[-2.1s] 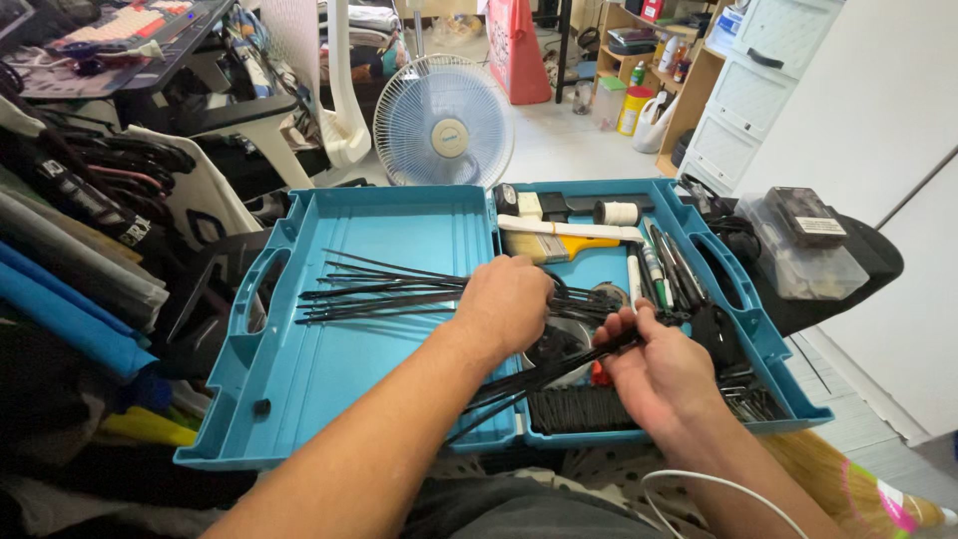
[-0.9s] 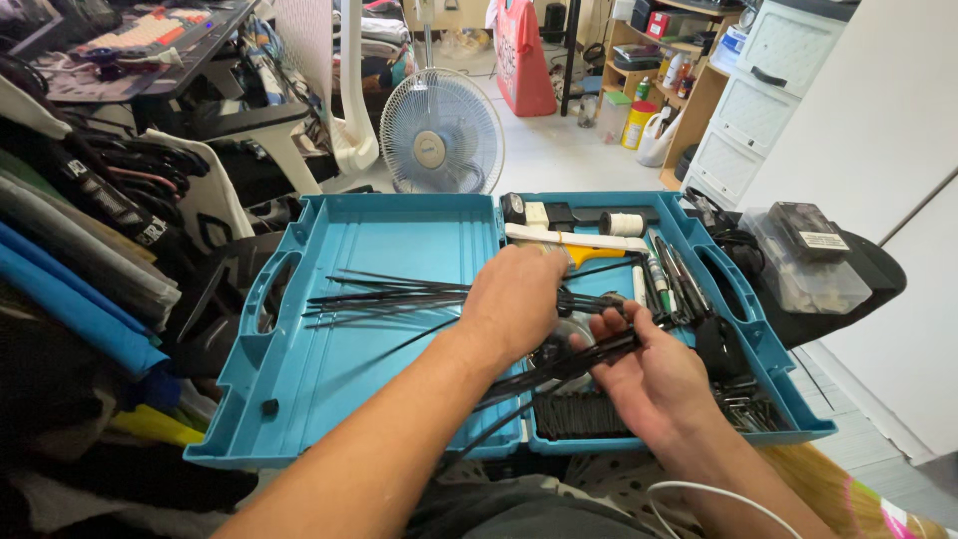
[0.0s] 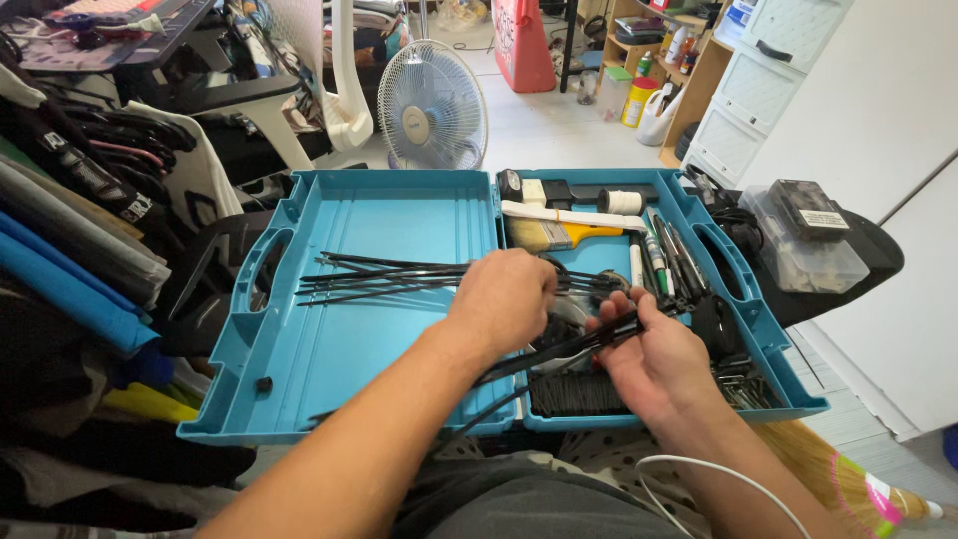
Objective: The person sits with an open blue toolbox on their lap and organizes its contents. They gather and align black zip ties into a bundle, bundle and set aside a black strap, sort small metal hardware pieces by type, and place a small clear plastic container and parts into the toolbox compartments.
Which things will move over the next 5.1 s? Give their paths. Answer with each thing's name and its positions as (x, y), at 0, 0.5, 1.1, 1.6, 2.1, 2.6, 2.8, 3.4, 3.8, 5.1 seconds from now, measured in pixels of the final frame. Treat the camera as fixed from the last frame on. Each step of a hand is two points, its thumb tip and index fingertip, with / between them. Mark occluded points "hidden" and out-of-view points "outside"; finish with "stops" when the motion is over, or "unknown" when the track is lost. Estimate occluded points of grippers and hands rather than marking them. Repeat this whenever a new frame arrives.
bundle of black zip ties: (545, 355) (545, 355) (582, 341) (548, 354) (545, 357) (543, 356) (543, 355) (568, 352) (587, 344) (575, 346)
left hand: (536, 302)/(543, 302) (552, 274)/(552, 271) (595, 323)/(603, 313) (537, 282)/(546, 277) (534, 290)/(538, 295) (534, 280)/(539, 284) (534, 281)/(541, 288) (593, 308)/(594, 302) (600, 331)/(602, 319) (606, 302)/(603, 299)

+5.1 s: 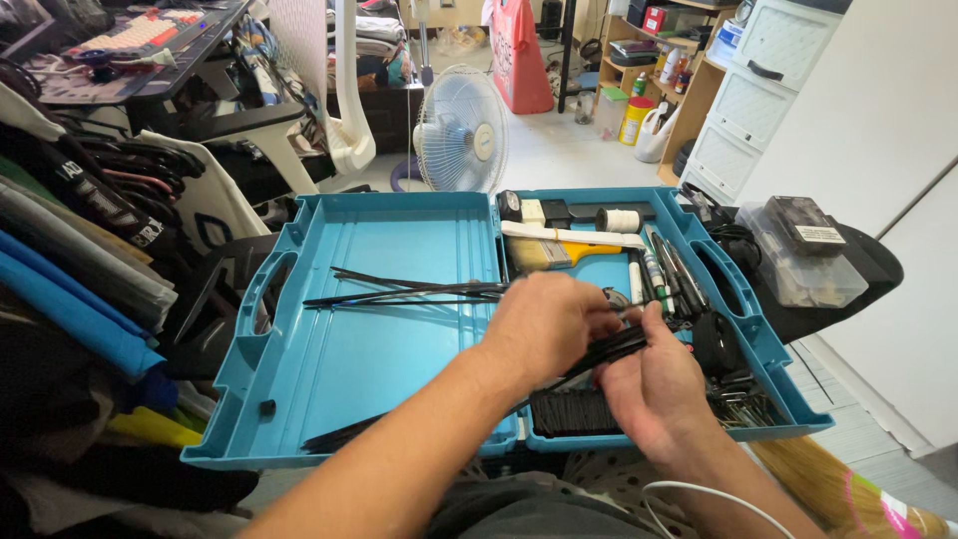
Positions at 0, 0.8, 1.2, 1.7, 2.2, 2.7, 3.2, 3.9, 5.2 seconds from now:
bundle of black zip ties: (576, 364) (545, 368) (545, 370) (569, 366) (544, 371) (543, 372) (579, 359) (541, 371) (542, 369)
left hand: (606, 320)/(602, 317) (532, 308)/(543, 306) (539, 313)/(538, 309) (586, 322)/(587, 314) (559, 297)/(559, 297) (560, 283)/(560, 286) (591, 328)/(593, 325) (532, 305)/(533, 306) (538, 297)/(538, 298)

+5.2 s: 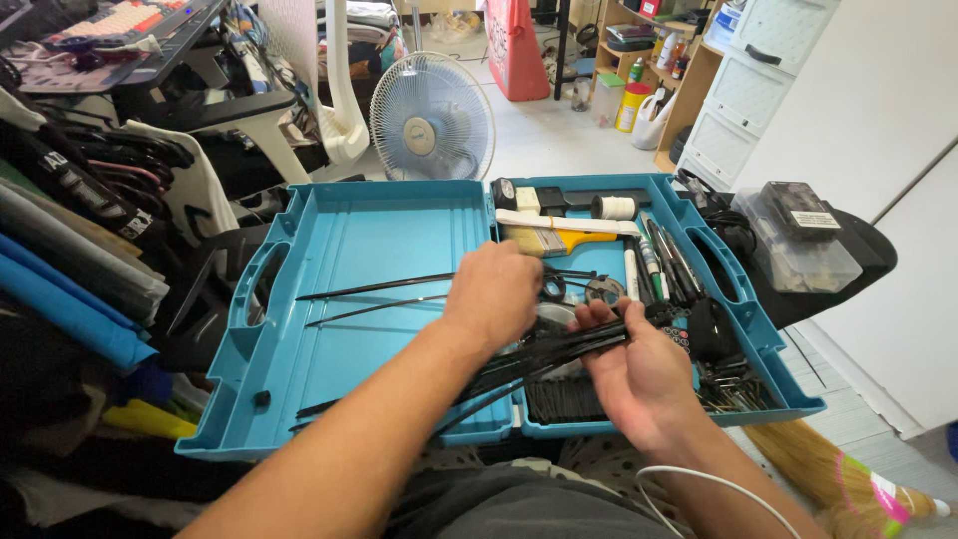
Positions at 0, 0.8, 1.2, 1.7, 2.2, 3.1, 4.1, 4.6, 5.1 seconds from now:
bundle of black zip ties: (536, 356) (527, 364) (534, 358) (529, 361) (530, 363) (555, 359) (533, 362) (572, 350) (534, 358)
left hand: (531, 284)/(531, 286) (508, 305)/(518, 294) (509, 336)/(524, 328) (500, 269)/(503, 269) (504, 276)/(507, 276) (548, 343)/(541, 346) (518, 270)/(522, 265) (568, 351)/(571, 339) (489, 271)/(497, 265)

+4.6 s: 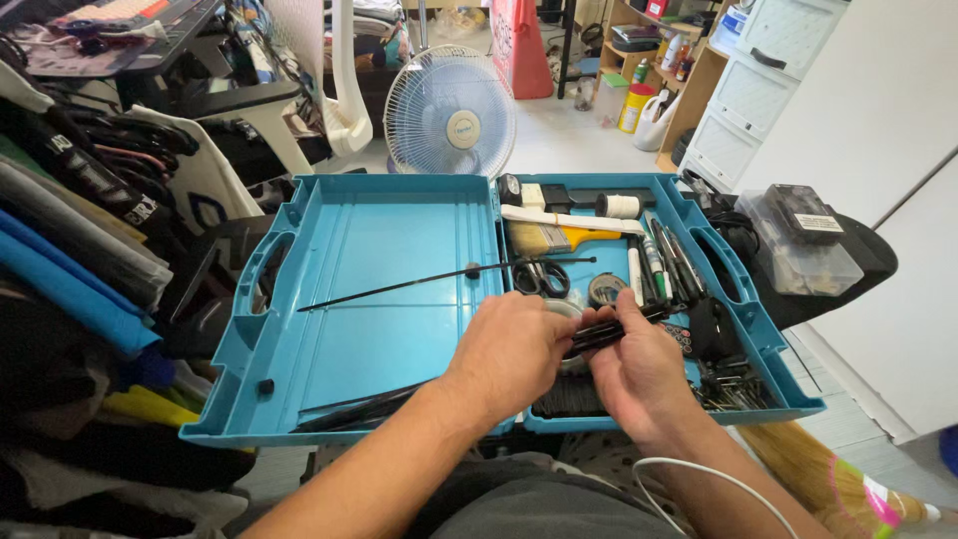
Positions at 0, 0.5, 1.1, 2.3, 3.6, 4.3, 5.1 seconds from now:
bundle of black zip ties: (575, 343) (536, 350) (550, 336) (550, 302) (546, 304) (533, 299) (518, 333)
left hand: (571, 342)/(574, 331) (495, 264)/(502, 258) (536, 316)/(549, 309) (551, 316)/(532, 312) (489, 333)/(463, 336) (535, 266)/(513, 248) (588, 221)/(595, 252)
right hand: (632, 292)/(609, 304) (633, 294)/(616, 296) (626, 287)/(605, 288) (598, 254)/(579, 266) (683, 250)/(661, 252) (594, 230)/(572, 243) (538, 272)/(531, 267)

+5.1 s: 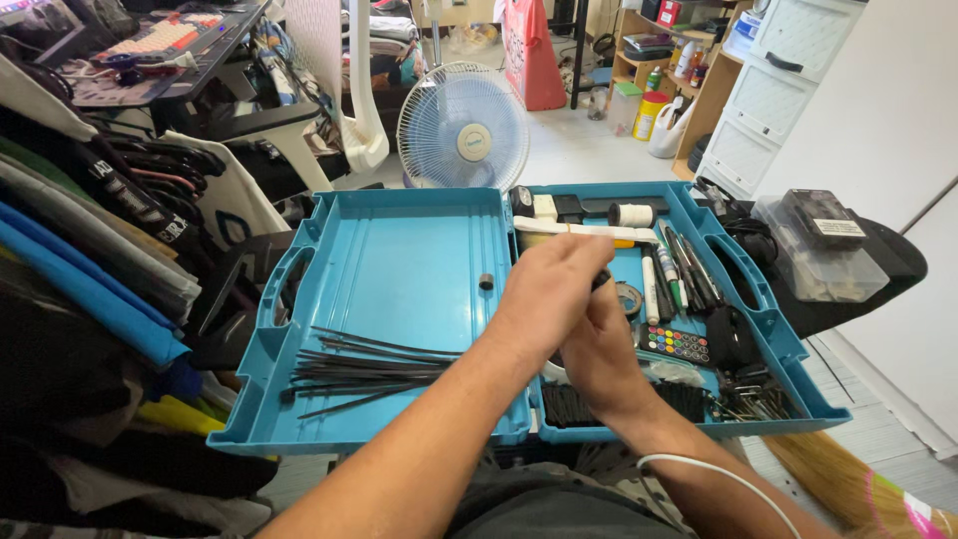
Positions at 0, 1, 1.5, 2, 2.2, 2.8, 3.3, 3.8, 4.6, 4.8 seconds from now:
bundle of black zip ties: (531, 344) (535, 352) (539, 351) (543, 355) (539, 350) (530, 361) (530, 363) (535, 360) (559, 329) (558, 325)
left hand: (600, 232)/(607, 263) (550, 235)/(573, 261) (583, 288)/(566, 292) (569, 258)/(565, 242) (568, 253)/(577, 248) (558, 260)/(564, 261) (573, 259)/(581, 263) (548, 253)/(569, 261) (578, 326)/(561, 333) (580, 319)/(578, 296)
right hand: (551, 283)/(544, 279) (545, 286)/(537, 256) (539, 303)/(548, 287) (556, 286)/(541, 283) (556, 279)/(543, 280) (543, 295)/(536, 296) (538, 295)/(531, 286) (554, 288)/(543, 296) (620, 256)/(596, 262) (611, 268)/(581, 279)

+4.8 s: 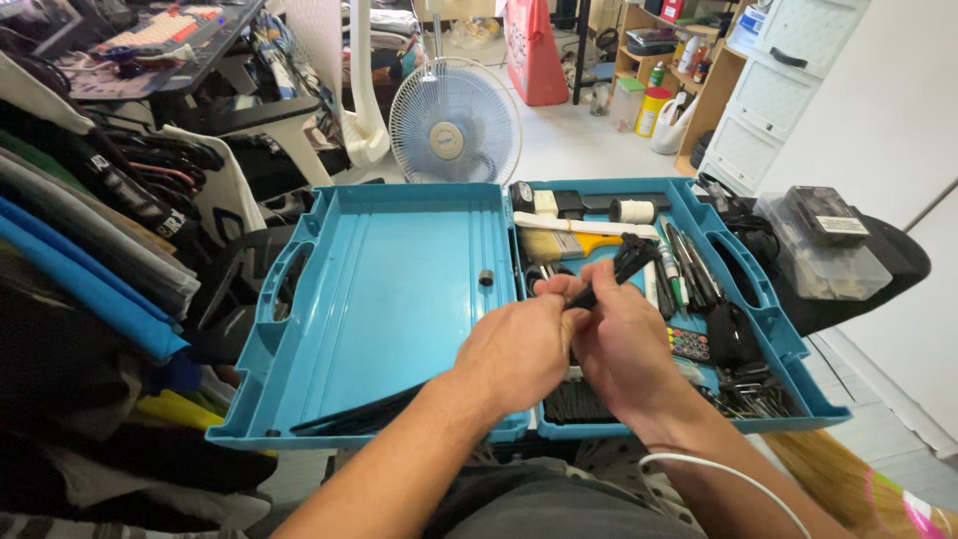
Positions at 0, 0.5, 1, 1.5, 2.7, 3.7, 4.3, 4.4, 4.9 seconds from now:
bundle of black zip ties: (557, 320) (557, 318) (550, 303) (546, 296) (585, 327) (574, 374) (579, 383) stops
left hand: (580, 314)/(577, 291) (575, 324)/(582, 326) (572, 302)/(559, 314) (567, 294)/(563, 324) (609, 322)/(601, 331) (576, 284)/(572, 283) (560, 293)/(553, 283) (564, 292)/(554, 277) (574, 298)/(558, 287)
right hand: (611, 263)/(580, 275) (612, 267)/(583, 285) (598, 274)/(542, 270) (585, 280)/(537, 277) (638, 262)/(615, 270) (614, 272)/(588, 294) (580, 283)/(583, 308) (582, 281)/(586, 305) (592, 279)/(596, 309)

